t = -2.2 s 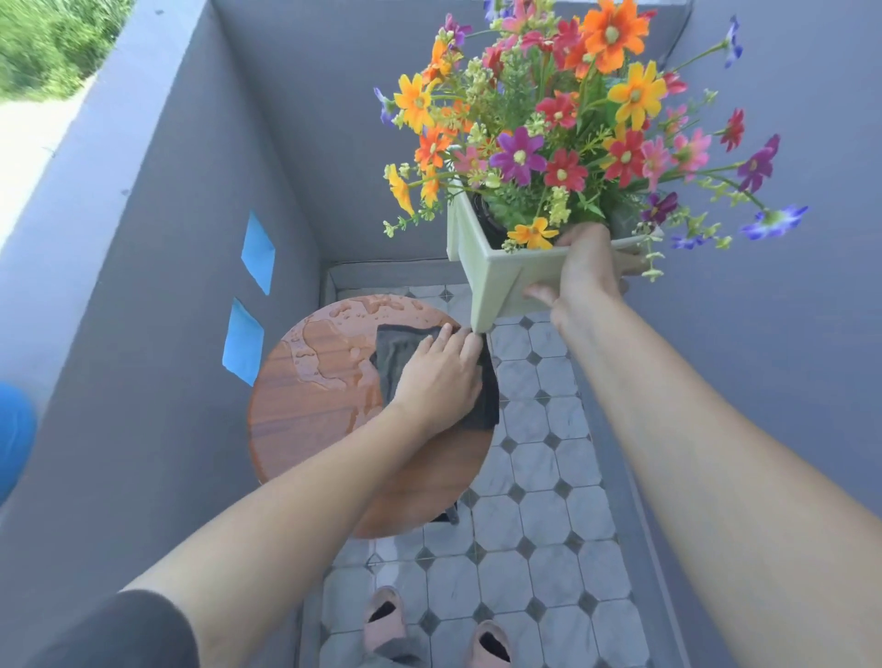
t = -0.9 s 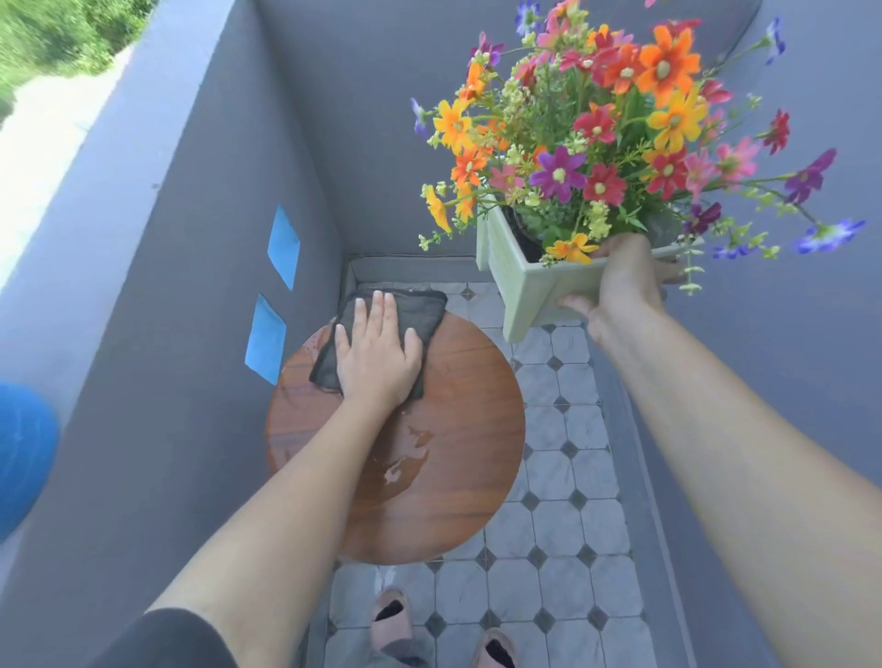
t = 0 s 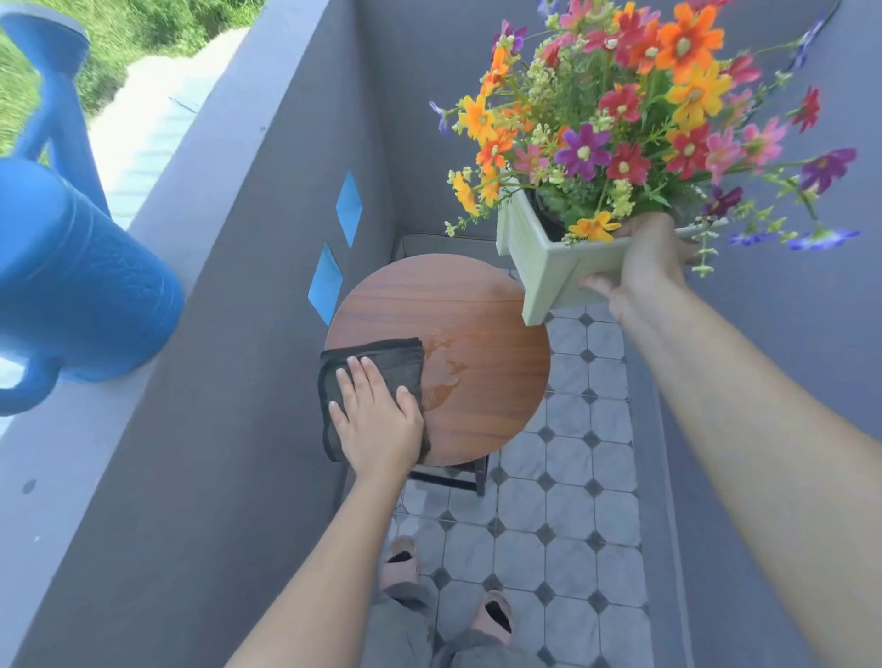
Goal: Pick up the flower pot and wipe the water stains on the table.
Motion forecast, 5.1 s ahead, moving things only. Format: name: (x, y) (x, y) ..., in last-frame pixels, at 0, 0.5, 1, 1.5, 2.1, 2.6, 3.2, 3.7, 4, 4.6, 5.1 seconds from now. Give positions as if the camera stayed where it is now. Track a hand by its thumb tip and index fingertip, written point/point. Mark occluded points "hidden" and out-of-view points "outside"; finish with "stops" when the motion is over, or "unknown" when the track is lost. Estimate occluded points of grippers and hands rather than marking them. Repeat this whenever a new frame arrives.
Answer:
pale green pot of colorful flowers: (606, 193) (617, 210) (653, 216) (648, 214) (649, 212) (671, 216) (726, 232) (709, 229) (692, 220) (693, 223) (639, 221)
dark gray and yellow rag: (372, 397) (463, 429) (533, 392) (461, 375) (421, 424) (369, 334) (501, 367) (372, 381) (389, 304) (506, 366) (450, 436)
left hand: (396, 389)/(360, 360) (526, 443)/(468, 397) (533, 392)/(540, 369) (415, 357)/(419, 319) (432, 462)/(445, 439) (398, 326)/(391, 295) (535, 395)/(545, 358) (400, 370)/(395, 337) (417, 296)/(413, 267) (542, 387)/(561, 362) (422, 498)/(475, 472)
right hand: (623, 241)/(633, 238) (630, 253)/(630, 251) (672, 266)/(696, 272) (662, 263)/(676, 266) (668, 265)/(681, 267) (683, 267)/(679, 265) (728, 287)/(726, 288) (708, 284)/(712, 282) (692, 275)/(697, 272) (694, 276)/(694, 272) (654, 267)/(656, 264)

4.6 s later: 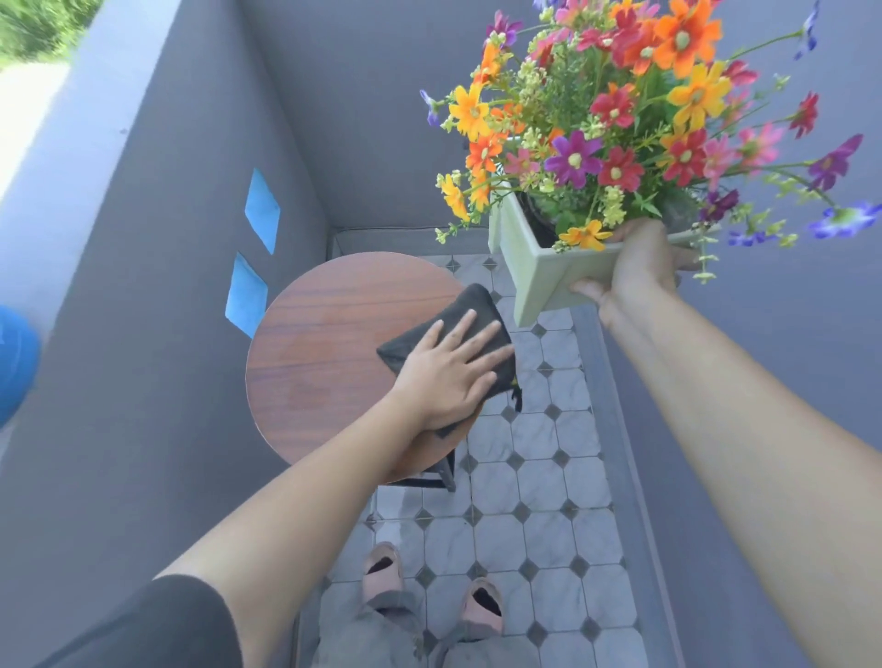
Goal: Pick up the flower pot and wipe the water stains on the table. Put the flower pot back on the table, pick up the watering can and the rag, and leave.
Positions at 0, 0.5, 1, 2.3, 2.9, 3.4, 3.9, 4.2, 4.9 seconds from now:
pale green pot of colorful flowers: (598, 197) (552, 199) (402, 199) (373, 291) (377, 292) (354, 285) stops
dark gray and yellow rag: (455, 355) (410, 433) (254, 469) (274, 361) (277, 363) (174, 482) outside outside outside
left hand: (491, 371)/(507, 344) (391, 501)/(440, 464) (227, 452)/(232, 398) (305, 345)/(278, 340) (306, 339)/(285, 329) (206, 455)/(185, 416) outside outside outside
right hand: (612, 245)/(611, 242) (574, 242)/(575, 239) (450, 237)/(457, 228) (442, 261)/(427, 272) (455, 259)/(433, 259) (342, 487)/(343, 478) outside outside outside

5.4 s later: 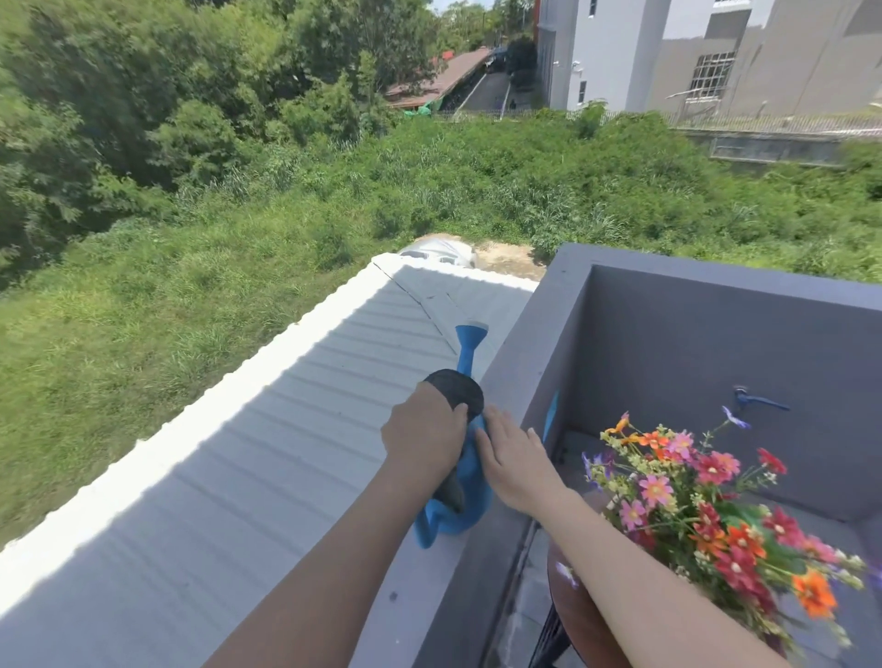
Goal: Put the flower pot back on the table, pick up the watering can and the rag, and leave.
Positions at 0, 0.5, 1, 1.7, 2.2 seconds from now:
dark gray and yellow rag: (449, 424) (472, 424) (878, 375) outside outside
blue watering can: (462, 475) (486, 461) outside outside outside
left hand: (460, 398)/(428, 400) (484, 380)/(456, 388) outside/(832, 311) outside outside
right hand: (477, 429)/(480, 403) (514, 421)/(522, 390) outside outside outside

